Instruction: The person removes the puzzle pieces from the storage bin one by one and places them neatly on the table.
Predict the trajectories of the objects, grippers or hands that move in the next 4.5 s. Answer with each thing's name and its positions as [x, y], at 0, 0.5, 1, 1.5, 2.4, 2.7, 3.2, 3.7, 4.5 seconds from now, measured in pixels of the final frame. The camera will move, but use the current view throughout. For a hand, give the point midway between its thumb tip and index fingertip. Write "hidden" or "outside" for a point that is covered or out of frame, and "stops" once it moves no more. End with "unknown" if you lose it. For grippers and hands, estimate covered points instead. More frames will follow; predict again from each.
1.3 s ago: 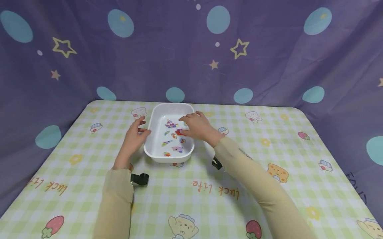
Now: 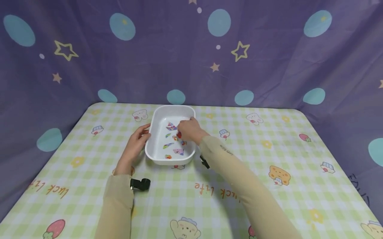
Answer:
red puzzle piece: [180, 135] [178, 132] [180, 126] [186, 121] [204, 117] [210, 117] [217, 119] [217, 121] [219, 123]
right hand: [177, 135] [175, 134] [174, 128] [179, 122] [196, 117] [202, 117] [210, 119] [210, 121] [212, 124]

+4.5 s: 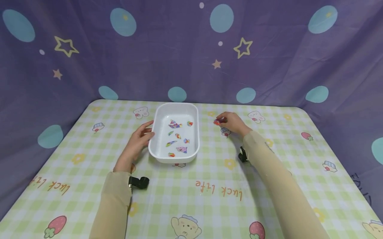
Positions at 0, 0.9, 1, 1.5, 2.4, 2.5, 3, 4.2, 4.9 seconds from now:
right hand: [213, 122] [205, 117] [202, 117] [191, 116] [173, 123] [172, 125] [171, 126] [172, 130] [175, 131]

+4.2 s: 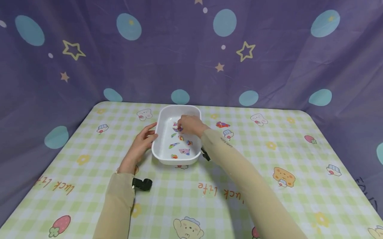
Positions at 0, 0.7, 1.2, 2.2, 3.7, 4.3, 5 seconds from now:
dark purple puzzle piece: [178, 129] [179, 131] [178, 131] [184, 127] [212, 119] [221, 121] [234, 123]
right hand: [175, 131] [178, 132] [177, 131] [180, 129] [206, 120] [216, 122] [228, 125]

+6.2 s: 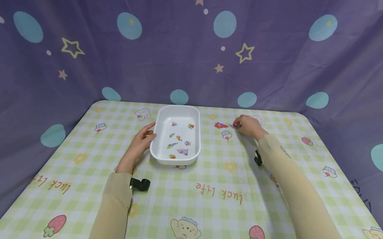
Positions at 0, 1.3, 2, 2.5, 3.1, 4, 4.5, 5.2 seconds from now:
lilac triangular puzzle piece: [183, 152] [183, 152] [183, 152] [183, 152] [182, 152] [181, 148] [183, 139] [195, 127]
right hand: [231, 127] [196, 121] [176, 139] [173, 149] [176, 152] [173, 148] [178, 140] [186, 128]

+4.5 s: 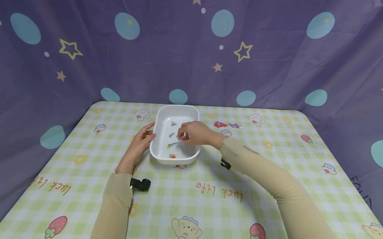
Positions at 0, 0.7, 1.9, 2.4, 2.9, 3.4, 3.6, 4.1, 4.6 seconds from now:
lilac triangular puzzle piece: [183, 138] [194, 126] [223, 122] [232, 122] [241, 121] [245, 124] stops
right hand: [178, 139] [185, 128] [214, 124] [224, 124] [233, 122] [238, 124] stops

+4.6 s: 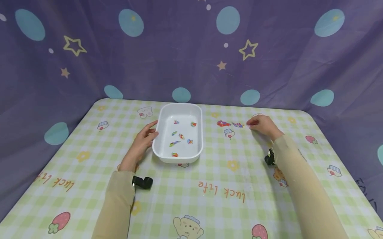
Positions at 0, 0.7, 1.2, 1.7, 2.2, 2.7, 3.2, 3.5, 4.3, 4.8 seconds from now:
right hand: [244, 125] [235, 119] [218, 118] [201, 124] [186, 134] [176, 143] [172, 148] [171, 152] stops

